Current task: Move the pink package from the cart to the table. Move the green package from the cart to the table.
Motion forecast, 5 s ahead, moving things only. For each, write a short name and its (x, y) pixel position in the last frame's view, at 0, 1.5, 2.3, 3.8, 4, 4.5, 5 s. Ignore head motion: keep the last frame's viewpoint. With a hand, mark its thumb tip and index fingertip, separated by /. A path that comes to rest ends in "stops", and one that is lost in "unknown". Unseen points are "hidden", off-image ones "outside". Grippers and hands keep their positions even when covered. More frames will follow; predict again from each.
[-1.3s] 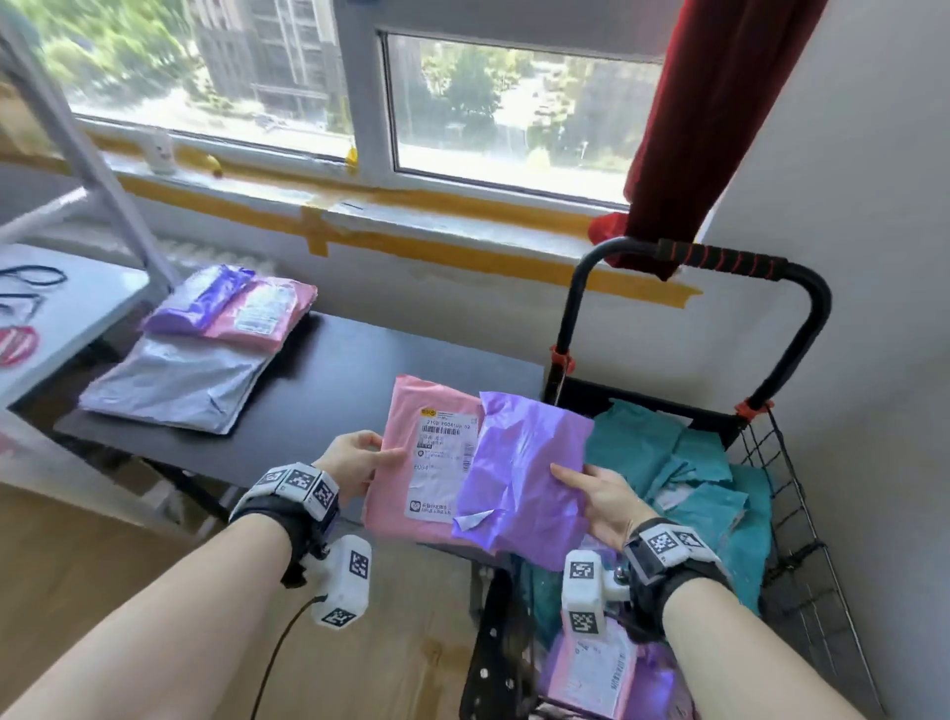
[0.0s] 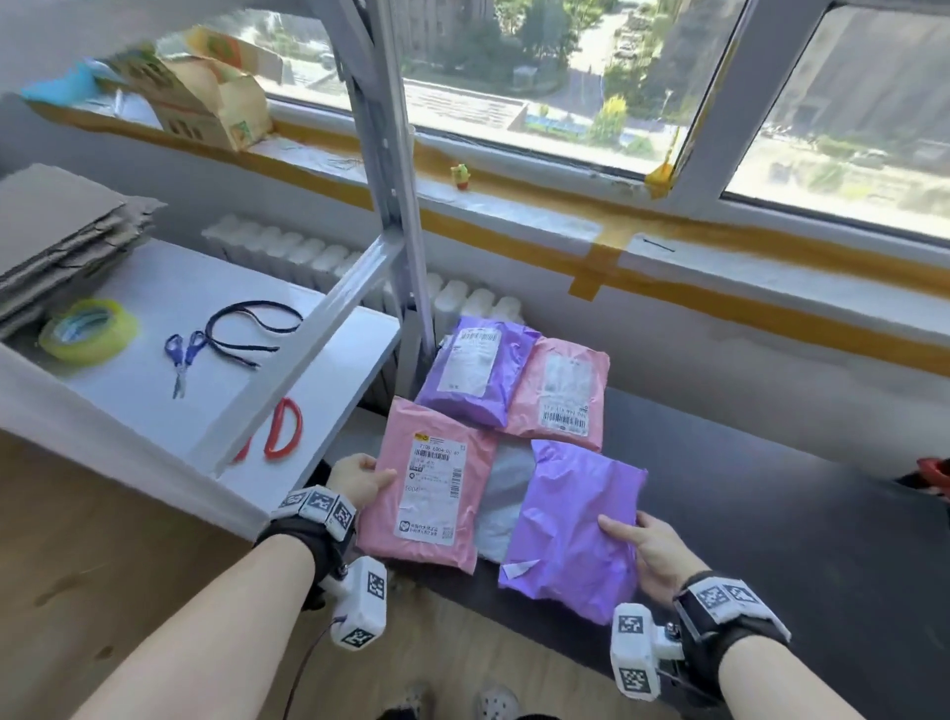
plain purple package: (574, 527) (517, 514) stops
left hand: (394, 473)/(383, 476) (478, 524)/(490, 463) (480, 541)/(499, 467) outside outside outside outside
right hand: (594, 522)/(590, 513) (535, 504)/(574, 498) (503, 518)/(537, 457) outside outside outside outside

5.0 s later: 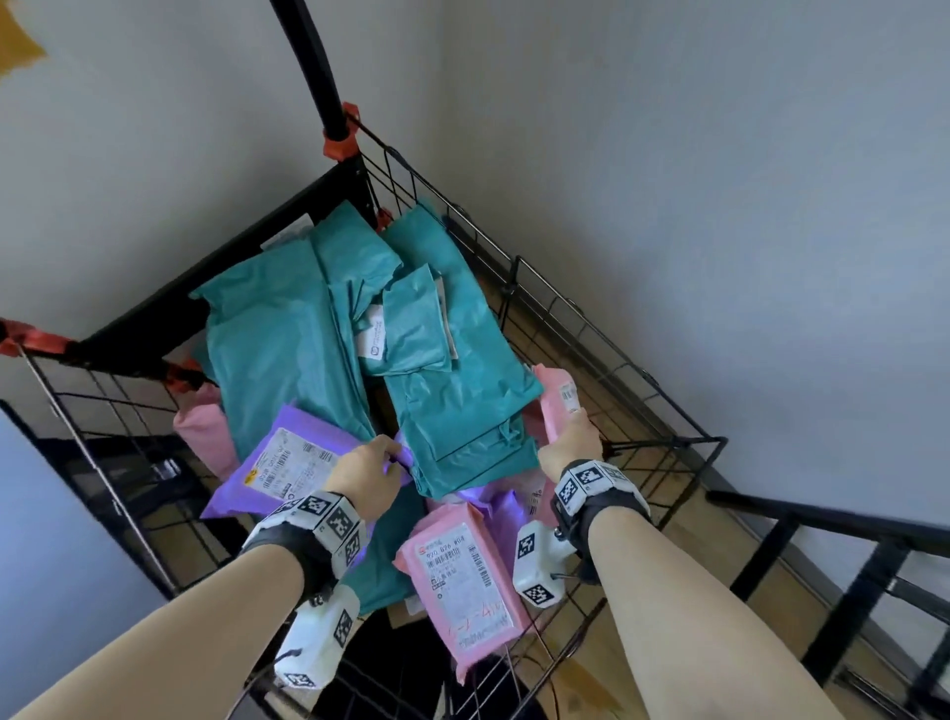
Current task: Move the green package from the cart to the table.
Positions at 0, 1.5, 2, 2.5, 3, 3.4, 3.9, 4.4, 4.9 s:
plain pink package: (555, 408) (505, 433) (196, 715) outside outside outside outside outside outside
left hand: (389, 463)/(398, 453) (386, 525)/(398, 504) outside outside outside outside outside outside outside
right hand: (545, 453)/(568, 415) (566, 473)/(566, 485) outside outside outside outside outside outside outside

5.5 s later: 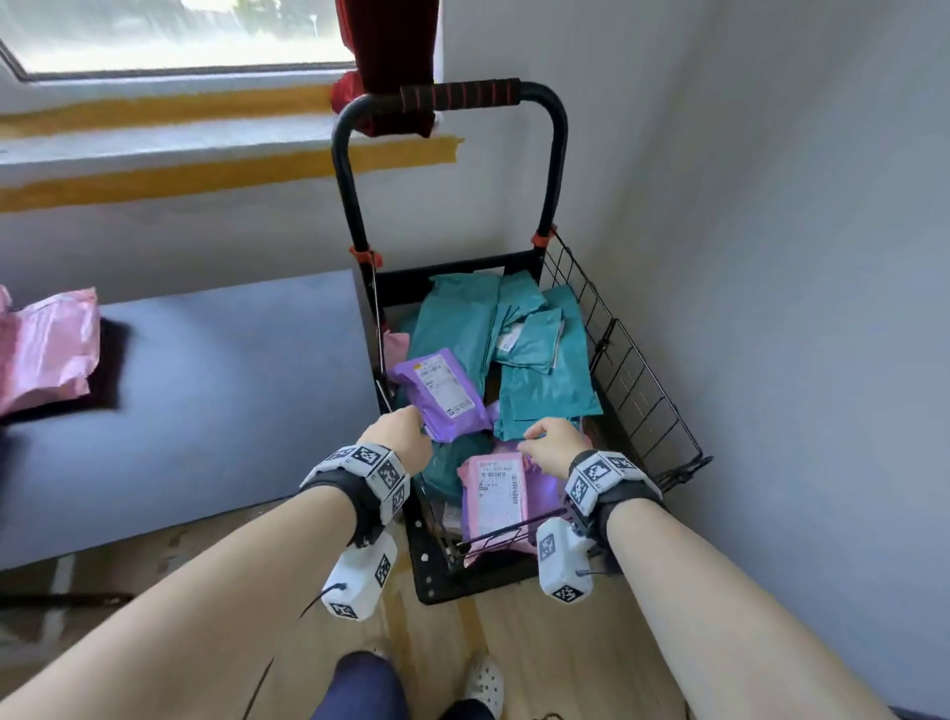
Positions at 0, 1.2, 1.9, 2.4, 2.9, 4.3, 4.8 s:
purple package with white label: (441, 393) (444, 393) (481, 348) (526, 365) (537, 362) (394, 379) (236, 435)
pink package with red handwriting on label: (496, 500) (496, 500) (496, 500) (496, 500) (512, 487) (250, 435) (29, 555)
left hand: (419, 434)/(417, 427) (449, 432)/(446, 438) (453, 435)/(451, 433) (487, 476)/(471, 475) (506, 472)/(480, 484) (209, 423)/(183, 433) outside
right hand: (521, 446)/(525, 444) (471, 401)/(471, 390) (495, 374)/(491, 367) (543, 375)/(542, 372) (555, 369)/(551, 369) (428, 376)/(420, 367) (280, 420)/(276, 407)

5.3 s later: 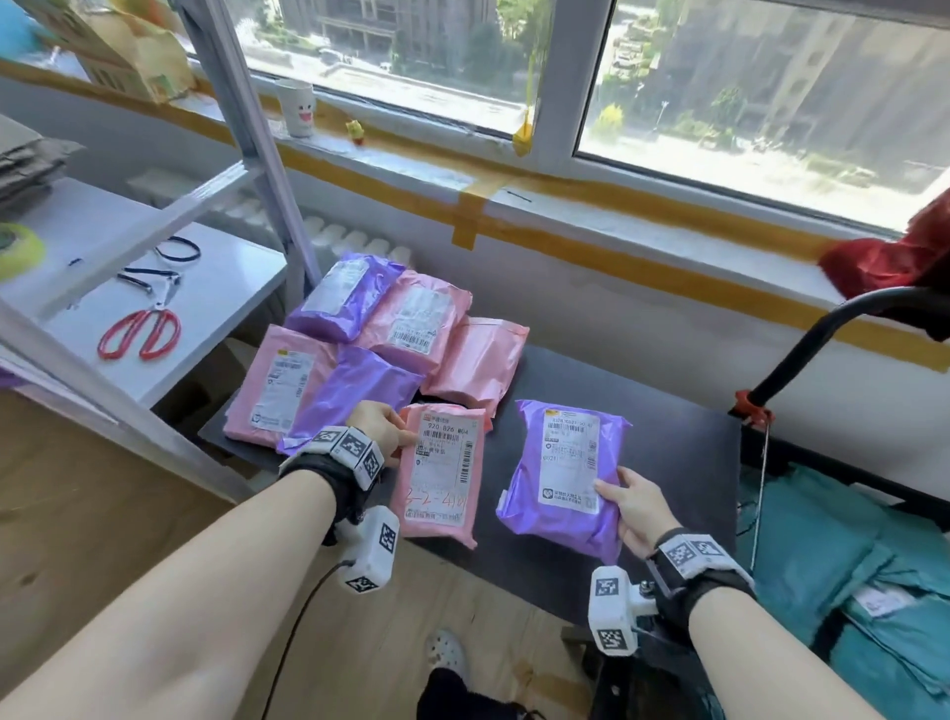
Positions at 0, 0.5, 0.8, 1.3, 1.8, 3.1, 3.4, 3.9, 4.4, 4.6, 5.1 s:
purple package with white label: (566, 474) (552, 404) (499, 360) (472, 339) stops
pink package with red handwriting on label: (441, 471) (446, 458) (439, 464) (435, 467) (429, 488) stops
left hand: (416, 440)/(403, 433) (426, 418)/(418, 405) (418, 412)/(412, 400) (410, 405)/(404, 398) (426, 381)/(414, 381) (911, 717)/outside (898, 693)/(859, 690) (871, 668)/(814, 670) (863, 662)/(808, 670) (856, 655)/(821, 680) (895, 646)/(873, 640)
right hand: (593, 484)/(590, 470) (579, 424)/(578, 412) (527, 379)/(528, 369) (480, 365)/(500, 354) (507, 390)/(542, 397) outside outside outside outside outside outside

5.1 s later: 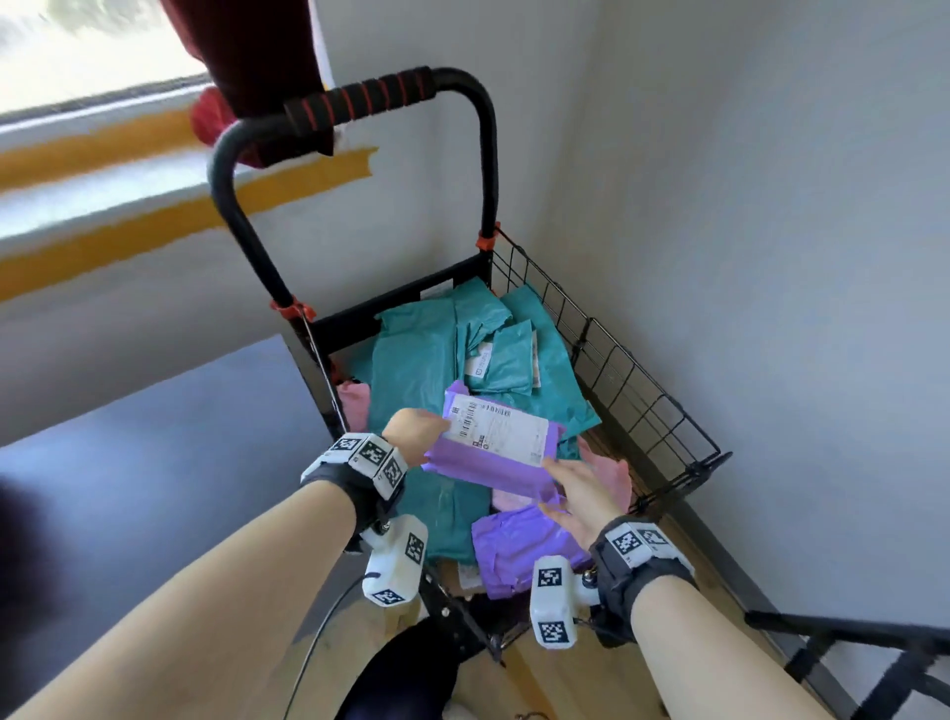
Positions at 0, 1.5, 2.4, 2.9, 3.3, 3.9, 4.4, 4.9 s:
boxy purple package with white label: (494, 444) outside outside outside stops
left hand: (445, 422)/(444, 426) outside outside outside (142, 642)/(163, 621) (512, 491)/(507, 489) (498, 485)/(493, 482) unknown
right hand: (540, 459)/(540, 465) outside outside outside (248, 642)/(267, 612) (598, 494)/(590, 487) (589, 475)/(592, 481) (568, 503)/(576, 503)

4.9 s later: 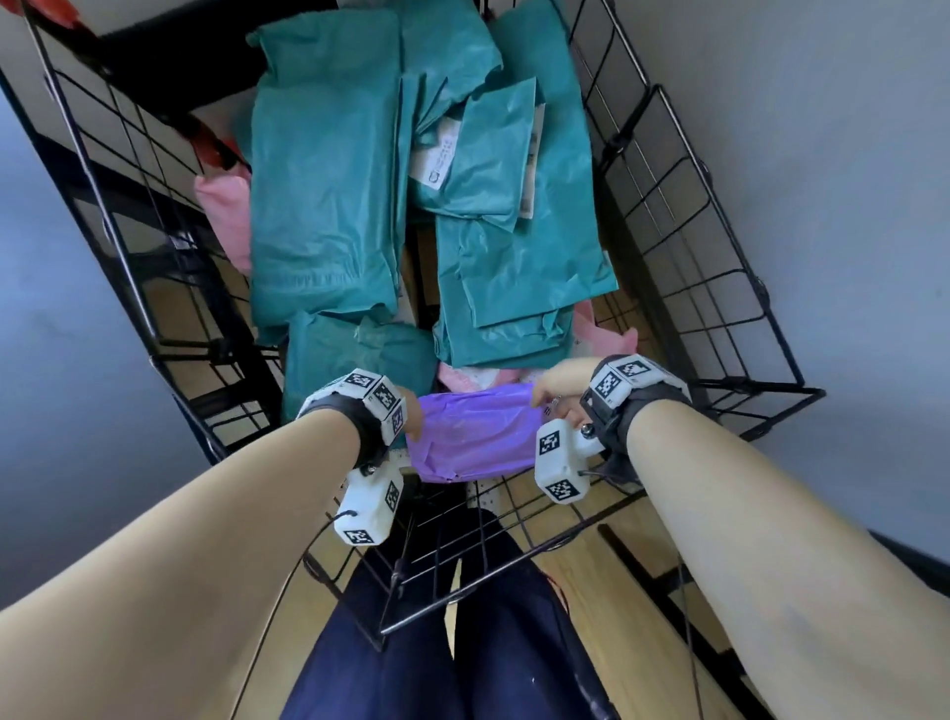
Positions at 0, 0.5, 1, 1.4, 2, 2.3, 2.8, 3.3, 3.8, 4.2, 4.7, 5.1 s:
wide purple package with white label: (475, 432) (484, 422) (484, 340) (461, 291) (426, 428) (257, 416) outside outside outside outside outside outside
right hand: (536, 405)/(546, 408) (543, 410)/(551, 414) (578, 324)/(578, 334) (621, 212)/(588, 239) (543, 401)/(529, 367) (387, 424)/(364, 385) outside outside outside outside outside outside

